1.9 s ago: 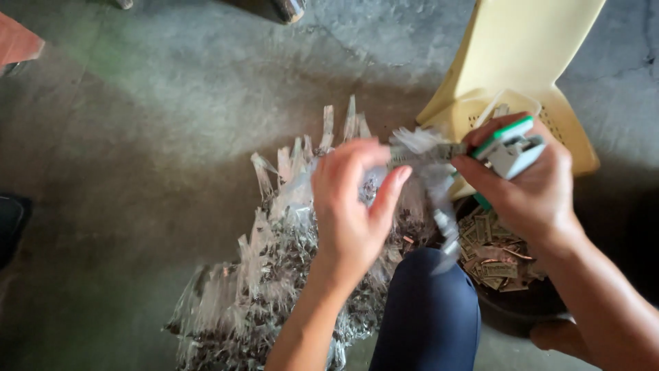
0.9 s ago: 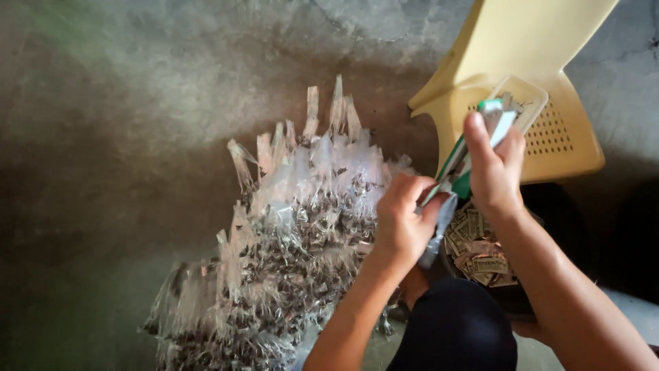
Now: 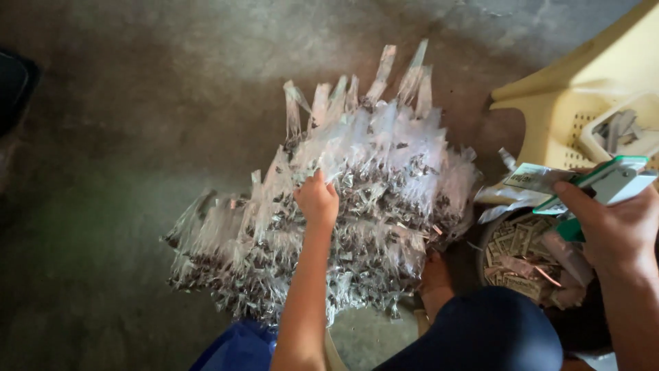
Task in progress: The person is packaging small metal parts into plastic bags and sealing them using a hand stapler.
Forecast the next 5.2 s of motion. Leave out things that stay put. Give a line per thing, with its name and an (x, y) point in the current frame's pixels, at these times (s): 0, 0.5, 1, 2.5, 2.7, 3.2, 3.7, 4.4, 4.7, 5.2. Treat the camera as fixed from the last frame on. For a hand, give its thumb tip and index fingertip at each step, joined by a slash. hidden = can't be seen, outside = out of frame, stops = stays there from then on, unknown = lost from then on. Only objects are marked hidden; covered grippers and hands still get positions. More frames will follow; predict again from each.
green and white hand stapler: (602, 188) (628, 175) outside (627, 156) (609, 163) (596, 185) (645, 213) outside outside outside
bunch of clear parts bags with paper label: (520, 189) (538, 165) outside (533, 183) (530, 191) (517, 191) (551, 189) (544, 171) outside outside
left hand: (328, 184)/(323, 176) (521, 140)/(519, 129) outside (556, 202)/(559, 187) (531, 188)/(536, 174) (512, 189)/(505, 171) (340, 143)/(331, 141) (519, 93)/(510, 97) outside outside
right hand: (566, 187)/(582, 174) (579, 178)/(624, 156) outside outside/(642, 132) (624, 124)/(618, 136) (568, 189)/(577, 175) (608, 211)/(632, 196) (589, 187)/(623, 174) outside outside

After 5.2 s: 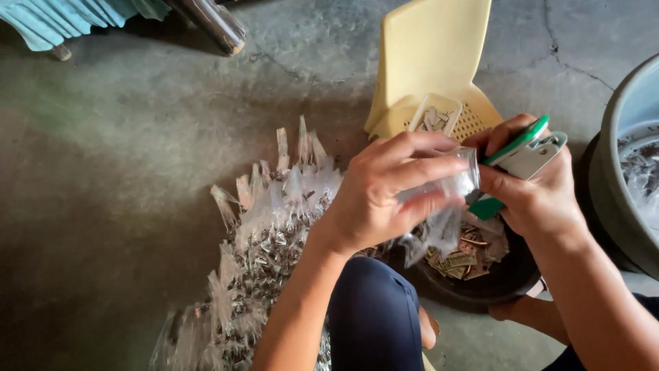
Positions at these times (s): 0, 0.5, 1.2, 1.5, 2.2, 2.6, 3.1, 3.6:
green and white hand stapler: (523, 157) (515, 122) (461, 133) (457, 138) (478, 144) (508, 167) (527, 166) (529, 170)
bunch of clear parts bags with paper label: (438, 196) (420, 194) (437, 204) (439, 212) (442, 216) (440, 194) (457, 189) (468, 186)
left hand: (452, 196)/(463, 168) (416, 177)/(409, 154) (436, 184)/(424, 182) (441, 193)/(428, 183) (447, 190)/(442, 175) (447, 179)/(440, 161) (474, 184)/(440, 144) (455, 180)/(450, 176)
right hand: (481, 177)/(495, 150) (524, 100)/(511, 90) (440, 106)/(449, 133) (442, 108)/(449, 138) (469, 117)/(467, 138) (481, 181)/(484, 167) (498, 182)/(511, 165) (514, 184)/(531, 168)

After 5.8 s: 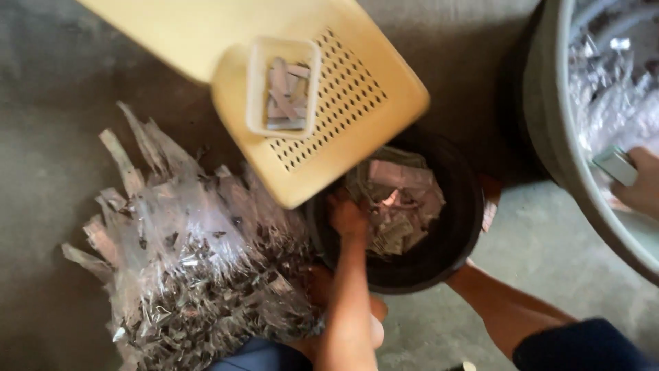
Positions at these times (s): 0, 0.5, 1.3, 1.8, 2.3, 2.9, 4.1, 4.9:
green and white hand stapler: (616, 166) (560, 163) (398, 153) (333, 160) (168, 228) (230, 333) (322, 178) (223, 189)
bunch of clear parts bags with paper label: hidden hidden (354, 166) (292, 169) (106, 266) outside (277, 206) (193, 219)
left hand: (364, 197)/(341, 192) (357, 192)/(363, 198) (167, 159)/(168, 158) (200, 191)/(197, 189) outside outside (151, 177)/(147, 171) (135, 203)/(130, 208)

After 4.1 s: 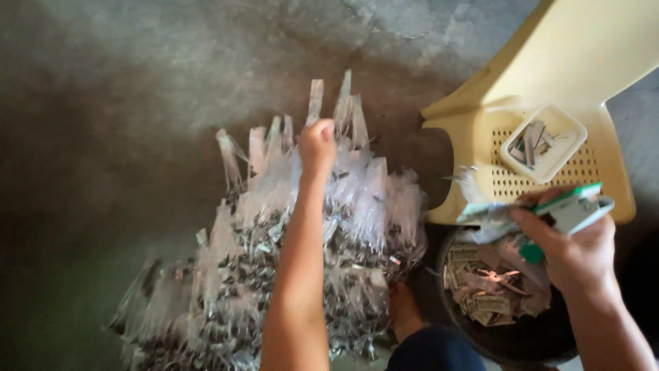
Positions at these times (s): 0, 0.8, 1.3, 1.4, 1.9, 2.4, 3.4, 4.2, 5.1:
green and white hand stapler: (566, 213) (515, 175) outside outside outside (552, 181) (535, 195) outside outside
bunch of clear parts bags with paper label: (486, 213) (453, 179) (529, 205) (537, 220) (521, 261) (486, 266) (457, 199) (545, 224) (567, 251)
left hand: (333, 133)/(332, 127) (418, 145)/(415, 147) (530, 238)/(505, 190) (586, 261)/(590, 184) (515, 251)/(537, 252) (492, 245)/(487, 239) (313, 167)/(313, 172) (642, 298)/(633, 192) (587, 249)/(603, 231)
right hand: (522, 220)/(540, 200) (477, 179)/(510, 173) (624, 207)/outside (629, 226)/outside (619, 254)/outside (542, 149)/(540, 161) (500, 204)/(513, 185) (625, 242)/outside outside

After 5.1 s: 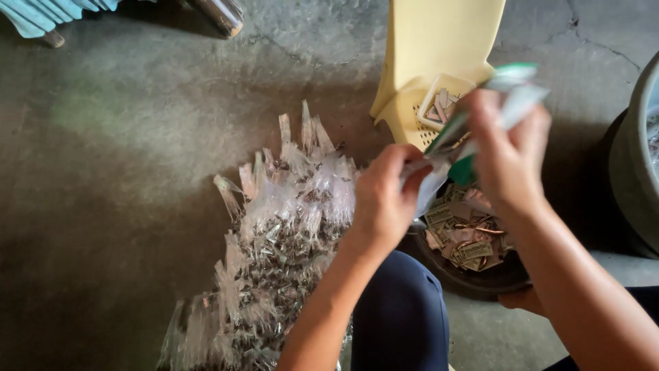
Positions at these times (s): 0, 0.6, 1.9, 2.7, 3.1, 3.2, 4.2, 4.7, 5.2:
green and white hand stapler: (486, 116) (483, 122) (583, 189) (445, 156) (459, 159) (462, 164) (511, 161) (589, 206) outside
bunch of clear parts bags with paper label: (430, 180) (443, 198) (453, 221) (453, 221) (453, 221) (453, 221) (453, 221) (453, 221) (444, 233)
left hand: (427, 172)/(417, 155) (456, 176)/(445, 166) (534, 226)/(536, 187) (448, 139)/(446, 145) (447, 129)/(423, 105) (450, 132)/(438, 108) (493, 151)/(484, 139) (443, 212)/(428, 202) (422, 227)/(416, 225)
right hand: (480, 102)/(473, 102) (462, 92)/(472, 126) (582, 175)/(572, 173) (466, 170)/(452, 184) (474, 160)/(464, 189) (475, 167)/(467, 197) (532, 166)/(498, 175) unknown

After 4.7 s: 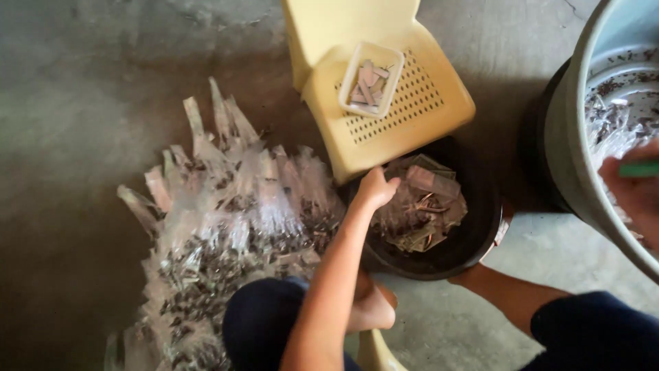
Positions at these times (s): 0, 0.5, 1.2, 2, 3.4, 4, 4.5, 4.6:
green and white hand stapler: (548, 196) (623, 231) (548, 161) (577, 166) (543, 122) (543, 154) (535, 126) (528, 128)
bunch of clear parts bags with paper label: (398, 212) (399, 206) (475, 217) hidden outside outside outside outside
left hand: (396, 181)/(381, 170) (380, 191)/(374, 189) (445, 177)/(442, 158) (475, 209)/(508, 199) (482, 209)/(469, 185) (461, 161)/(461, 159) (488, 188)/(487, 187) (486, 186)/(479, 178)

